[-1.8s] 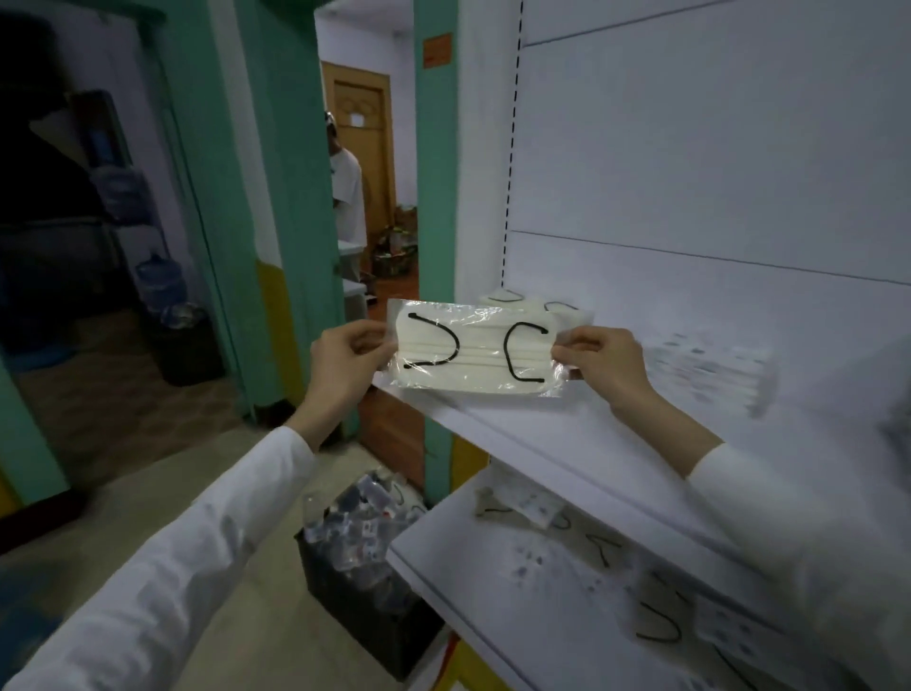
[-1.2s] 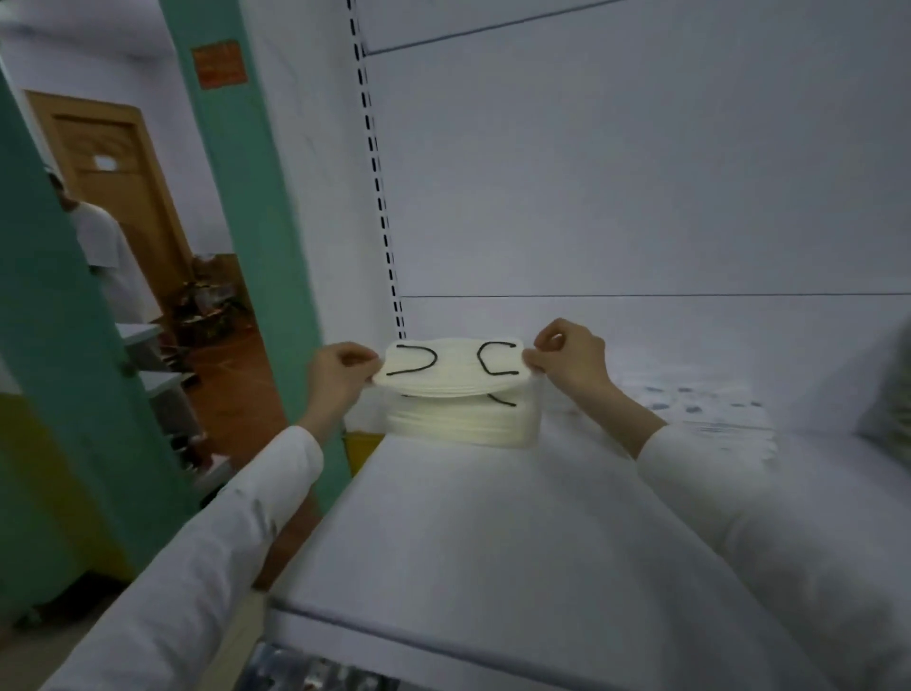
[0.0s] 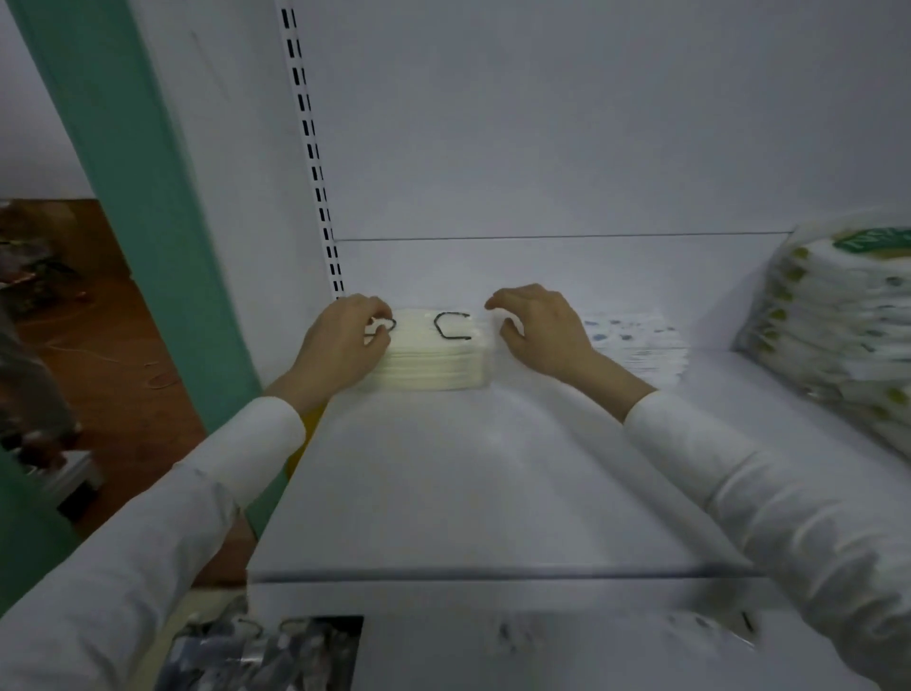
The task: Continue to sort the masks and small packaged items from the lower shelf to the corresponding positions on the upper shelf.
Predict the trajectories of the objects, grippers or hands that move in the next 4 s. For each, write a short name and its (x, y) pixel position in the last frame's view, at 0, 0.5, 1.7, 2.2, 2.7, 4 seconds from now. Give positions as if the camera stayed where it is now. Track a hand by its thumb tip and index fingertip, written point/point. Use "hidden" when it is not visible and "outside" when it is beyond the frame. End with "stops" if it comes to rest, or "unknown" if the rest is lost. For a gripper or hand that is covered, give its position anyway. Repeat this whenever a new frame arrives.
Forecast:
white patterned mask pack: (514, 613) (514, 613) (502, 606) (459, 632) (407, 649) (554, 629)
white patterned mask pack: (453, 542) (453, 542) (453, 542) (453, 542) (454, 541) (558, 621)
left hand: (379, 325)/(386, 315) (604, 524)/(605, 499) (441, 671)/(447, 664) (458, 642)/(458, 630) (400, 652)/(397, 628) (547, 649)/(516, 602)
right hand: (511, 323)/(493, 311) (708, 540)/(681, 509) (503, 627)/(533, 608) (473, 636)/(477, 627) (481, 550)/(495, 541) (587, 660)/(596, 649)

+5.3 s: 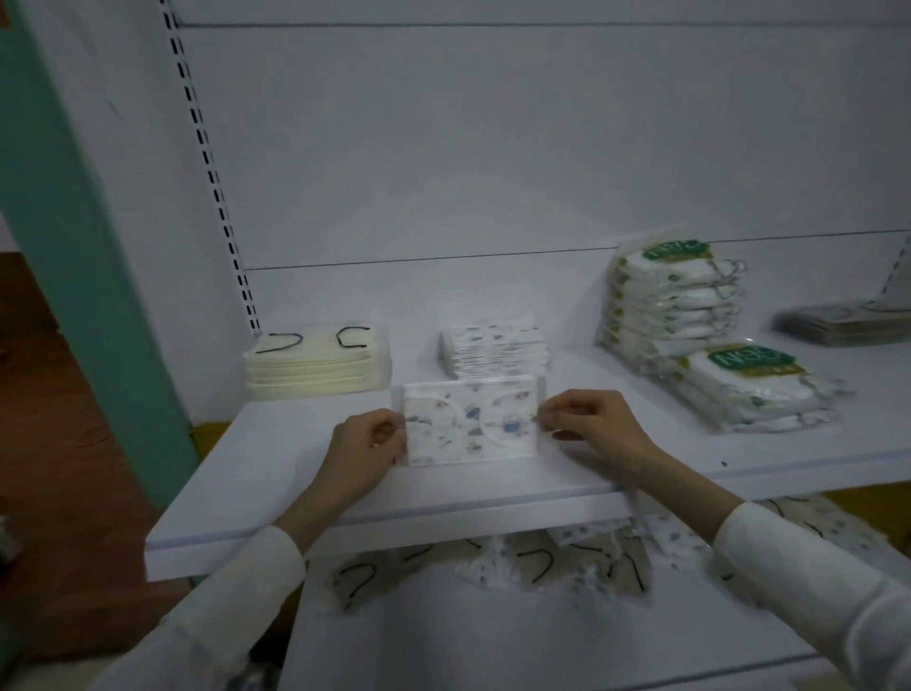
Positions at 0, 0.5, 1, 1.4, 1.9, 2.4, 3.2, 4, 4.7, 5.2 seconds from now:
white patterned mask pack: (470, 420) (502, 328) (506, 328) (502, 328) (494, 331) (496, 327) (496, 327) hidden hidden hidden
grey mask pack with black loops: hidden hidden hidden hidden hidden hidden hidden (450, 570) (432, 602) (398, 648)
left hand: (401, 429)/(409, 426) (440, 336)/(441, 325) (463, 330)/(469, 336) (454, 330)/(466, 336) (449, 331)/(456, 339) (442, 324)/(438, 323) (594, 578)/(606, 579) (399, 648)/(403, 642) (373, 642)/(380, 642) (396, 654)/(398, 639)
right hand: (543, 419)/(539, 410) (554, 327)/(560, 318) (555, 316)/(550, 318) (550, 324)/(544, 323) (534, 318)/(537, 317) (550, 306)/(543, 294) (730, 601)/(711, 611) (472, 565)/(474, 555) (470, 613)/(463, 610) (437, 592)/(420, 566)

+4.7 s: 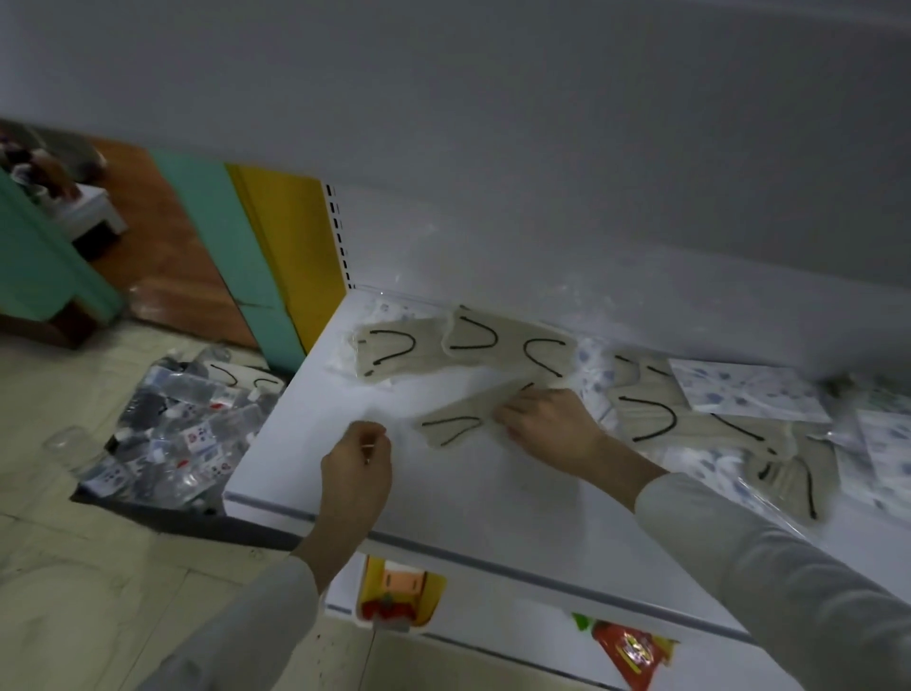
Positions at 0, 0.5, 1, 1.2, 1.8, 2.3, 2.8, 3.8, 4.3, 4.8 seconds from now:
grey mask pack with black loops: (477, 413) (414, 452) (386, 457) (382, 467) (378, 479) (348, 470) (346, 490) (250, 469) (286, 464) (302, 596)
grey mask pack with black loops: hidden hidden (481, 382) (458, 398) (384, 466) (364, 463) (346, 490) hidden hidden hidden
grey mask pack with black loops: (403, 346) (403, 346) (403, 346) (403, 346) (403, 346) (403, 346) (403, 346) (356, 332) (351, 365) hidden
left hand: (381, 432)/(390, 435) (409, 459)/(417, 441) (374, 462)/(382, 442) (361, 446)/(375, 442) (370, 449)/(385, 441) (339, 486)/(348, 441) (335, 484)/(346, 448) (240, 462)/(243, 443) (254, 446)/(266, 427) unknown
right hand: (526, 445)/(518, 440) (488, 405)/(475, 364) (518, 378)/(519, 380) (496, 378)/(482, 378) (408, 404)/(375, 435) (413, 423)/(371, 437) (374, 428)/(332, 456) (350, 321)/(358, 308) (314, 349)/(323, 325) unknown

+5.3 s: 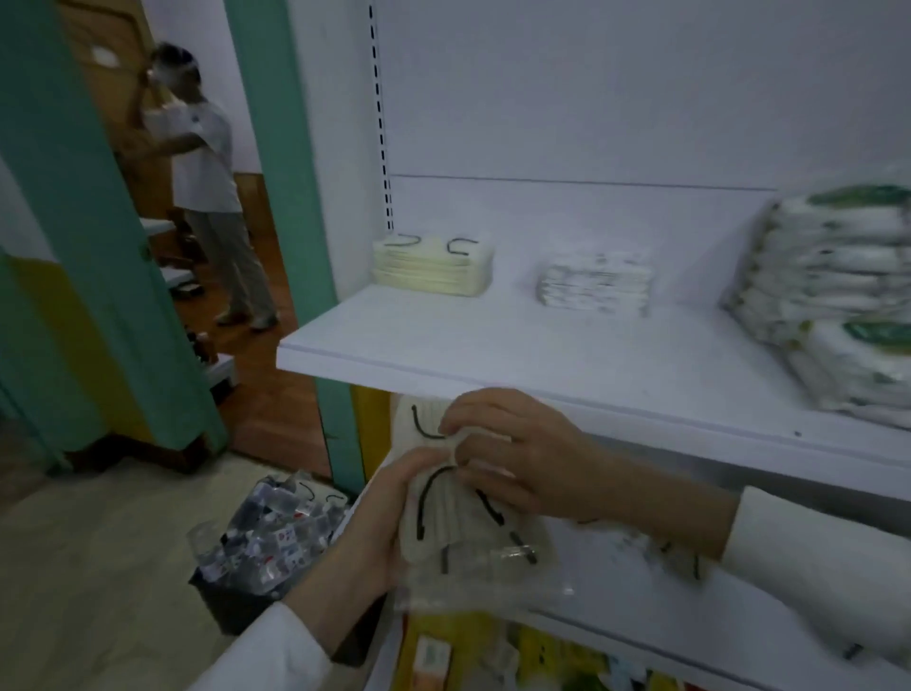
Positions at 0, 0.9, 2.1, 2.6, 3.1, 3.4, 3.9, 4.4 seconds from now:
grey mask pack with black loops: (463, 499) (542, 292) (834, 287) outside outside outside outside outside
left hand: (455, 452)/(480, 458) (485, 300)/(477, 269) (690, 277)/(714, 259) outside outside outside outside outside
right hand: (458, 449)/(461, 441) (608, 309)/(614, 273) outside outside outside outside outside outside

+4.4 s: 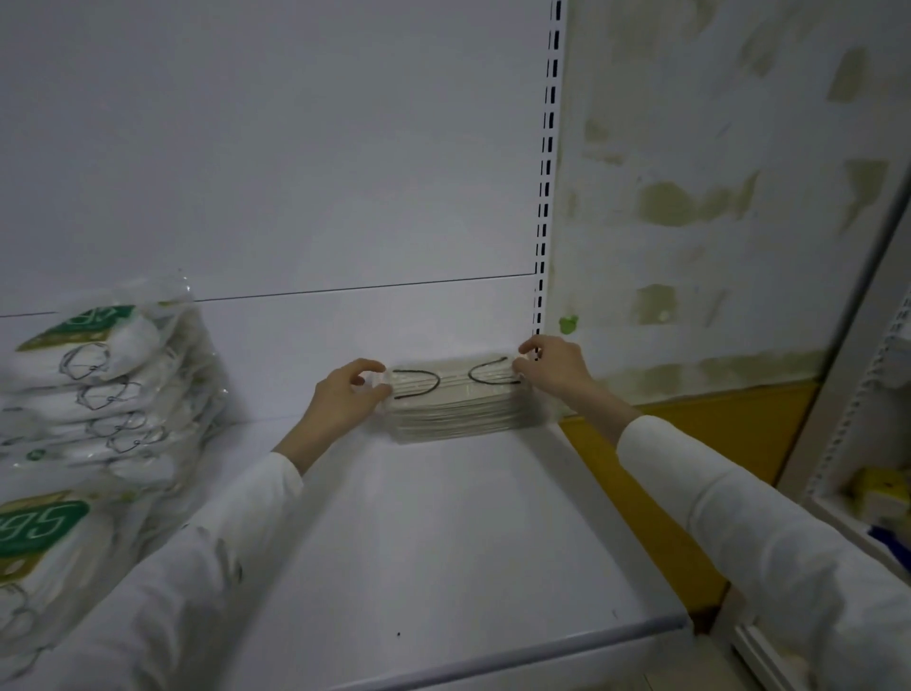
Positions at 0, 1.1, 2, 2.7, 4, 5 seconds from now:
left hand: (390, 384)/(388, 371) outside/(387, 670) outside outside outside outside
right hand: (513, 360)/(521, 347) outside/(558, 642) outside outside outside outside

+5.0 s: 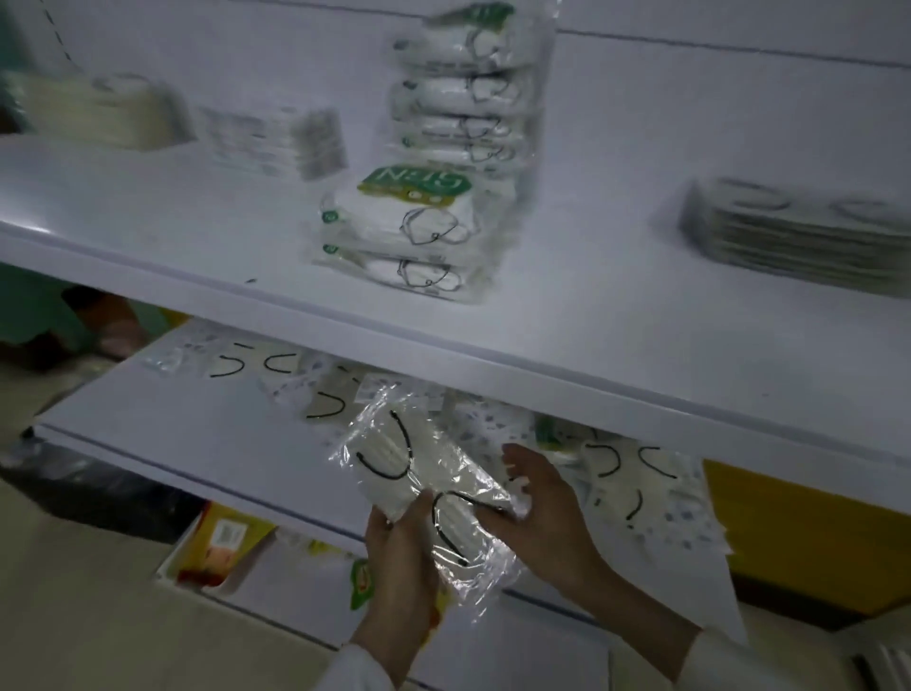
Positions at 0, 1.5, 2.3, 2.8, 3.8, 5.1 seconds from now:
grey mask pack with black loops: (427, 492) (784, 296) (907, 162) (821, 189) (852, 179) hidden
left hand: (439, 493)/(428, 473) (676, 280)/(653, 248) (781, 133)/(773, 99) (719, 160)/(705, 198) (742, 176)/(726, 155) (557, 514)/(566, 511)
right hand: (473, 505)/(493, 451) (901, 305)/outside outside outside outside (677, 497)/(672, 506)

